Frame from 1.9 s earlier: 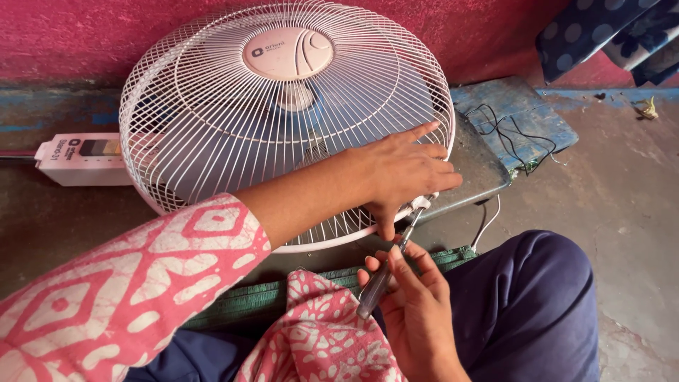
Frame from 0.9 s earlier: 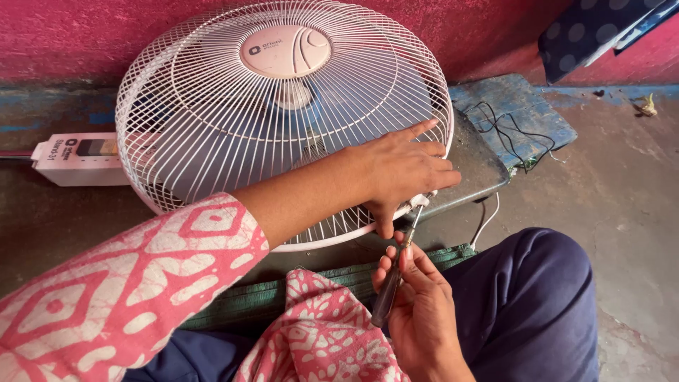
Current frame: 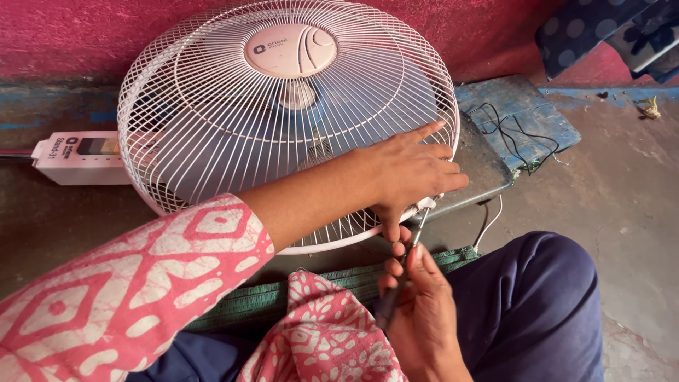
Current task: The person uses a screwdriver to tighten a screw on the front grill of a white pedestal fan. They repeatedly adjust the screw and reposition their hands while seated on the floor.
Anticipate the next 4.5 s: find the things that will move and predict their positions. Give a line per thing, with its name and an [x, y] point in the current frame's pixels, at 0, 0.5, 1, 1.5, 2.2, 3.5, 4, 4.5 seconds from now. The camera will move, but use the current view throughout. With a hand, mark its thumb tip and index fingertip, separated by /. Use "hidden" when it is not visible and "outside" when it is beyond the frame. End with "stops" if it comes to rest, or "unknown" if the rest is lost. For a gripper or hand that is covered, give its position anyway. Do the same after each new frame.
dark-handled screwdriver: [400, 276] [407, 283] [412, 283] [414, 275] [451, 245] [428, 243] [431, 243] [425, 248]
left hand: [385, 241]/[455, 186] [384, 238]/[456, 188] [382, 240]/[455, 187] [387, 236]/[455, 185] [396, 226]/[451, 189] [424, 264]/[417, 236] [432, 261]/[420, 234] [422, 257]/[419, 242]
right hand: [419, 247]/[399, 235] [426, 244]/[406, 236] [424, 237]/[419, 229] [432, 227]/[423, 218] [465, 194]/[456, 191] [477, 164]/[469, 164] [473, 162]/[463, 163] [473, 166]/[458, 162]

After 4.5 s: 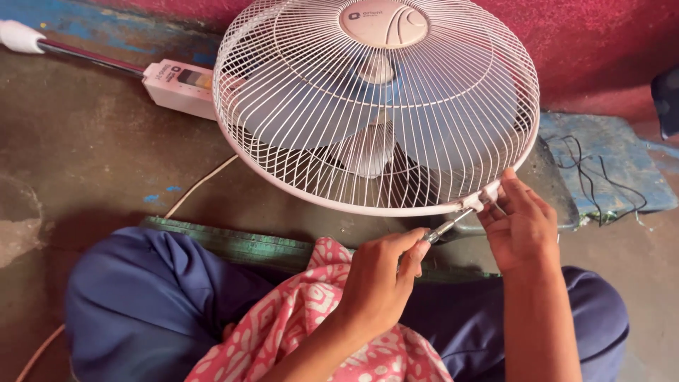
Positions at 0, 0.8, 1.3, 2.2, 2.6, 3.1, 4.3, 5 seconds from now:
dark-handled screwdriver: [431, 238] [434, 234] [431, 229] [430, 229] [430, 228] [441, 223] [445, 222] [446, 219]
left hand: [425, 243]/[427, 231] [431, 236]/[432, 243] [430, 230]/[425, 243] [434, 238]/[422, 229] [428, 243]/[435, 210] [427, 238]/[434, 217] [433, 240]/[432, 227] [425, 242]/[431, 229]

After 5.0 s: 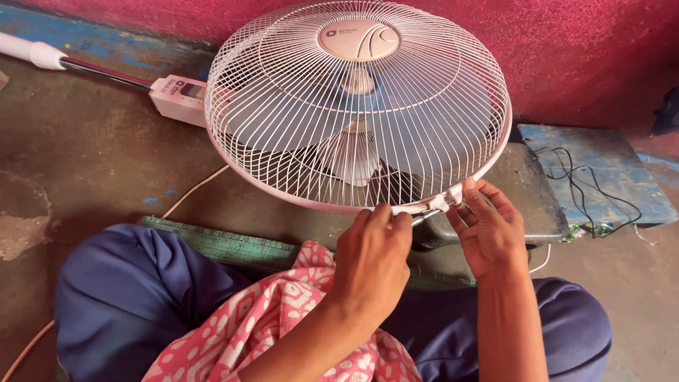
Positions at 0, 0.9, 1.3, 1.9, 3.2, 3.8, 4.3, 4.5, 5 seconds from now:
left hand: [391, 243]/[397, 231] [407, 231]/[400, 236] [401, 242]/[404, 234] [414, 237]/[409, 237] [415, 216]/[414, 206] [412, 224]/[417, 203] [411, 217]/[421, 198] [424, 227]/[425, 203] [420, 213]/[417, 207]
right hand: [471, 183]/[470, 182] [466, 191]/[469, 183] [466, 191]/[467, 184] [465, 190]/[467, 183] [452, 219]/[463, 220] [484, 180]/[475, 176] [489, 182]/[495, 170] [509, 170]/[505, 162] [494, 173]/[491, 164]

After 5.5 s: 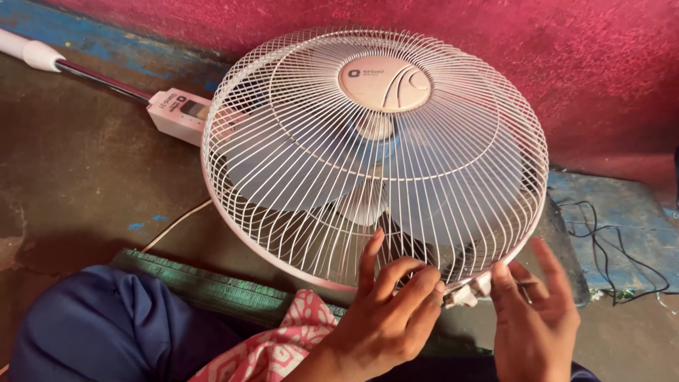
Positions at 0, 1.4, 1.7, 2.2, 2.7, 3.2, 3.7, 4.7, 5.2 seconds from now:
left hand: [437, 298]/[434, 293] [447, 312]/[444, 298] [453, 333]/[444, 302] [432, 315]/[440, 303] [430, 301]/[434, 299] [424, 300]/[451, 277] [430, 307]/[443, 296] [450, 307]/[440, 299] [438, 301]/[433, 302]
right hand: [503, 272]/[524, 245] [493, 288]/[513, 251] [497, 285]/[526, 245] [484, 300]/[501, 260] [491, 292]/[493, 277] [469, 302]/[487, 282] [472, 302]/[490, 283] stops

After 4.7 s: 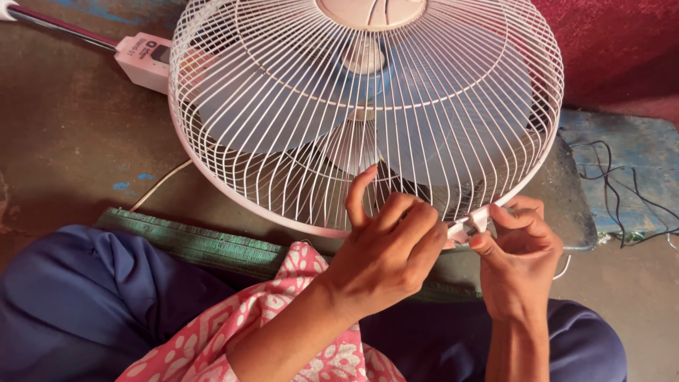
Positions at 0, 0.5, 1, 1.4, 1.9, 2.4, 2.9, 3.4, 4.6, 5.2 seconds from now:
left hand: [447, 241]/[436, 233] [434, 235]/[429, 237] [428, 239]/[433, 231] [429, 239]/[430, 239] [429, 237]/[430, 232] [437, 250]/[431, 233] [427, 236]/[428, 236] stops
right hand: [473, 235]/[493, 214] [474, 235]/[494, 213] [465, 231]/[488, 217] [461, 234]/[488, 213] [462, 232]/[491, 212] [460, 226]/[485, 212] [454, 238]/[471, 224] [453, 232]/[469, 222] [444, 229]/[467, 221] [459, 226]/[465, 232]

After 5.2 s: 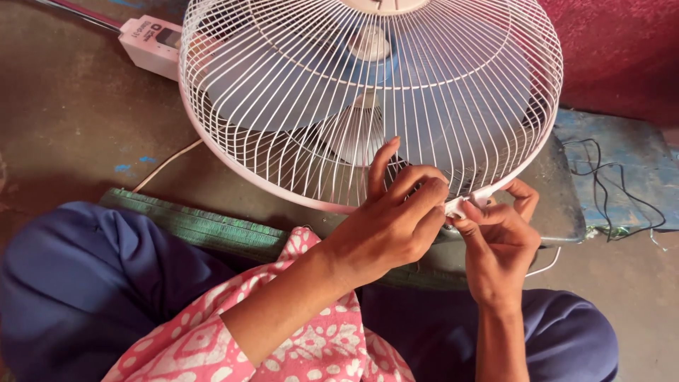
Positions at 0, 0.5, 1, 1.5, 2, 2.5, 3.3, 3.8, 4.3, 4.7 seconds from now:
dark-handled screwdriver: hidden hidden hidden hidden hidden hidden [378, 274] [375, 261] [372, 270] [368, 264]
left hand: [429, 216]/[426, 218] [421, 227]/[434, 213] [426, 222]/[435, 215] [394, 219]/[507, 180] [391, 228]/[478, 212] [396, 229]/[471, 209] [395, 224]/[462, 208] [397, 225]/[464, 208] [393, 226]/[461, 207] [389, 225]/[458, 206]
right hand: [459, 213]/[465, 218] [471, 213]/[507, 186] [502, 190]/[541, 153] [487, 190]/[525, 159] [491, 195]/[482, 179] [455, 202]/[455, 200] [390, 269]/[377, 254] [391, 253]/[381, 232] [393, 250]/[389, 236] [383, 243]/[376, 243]

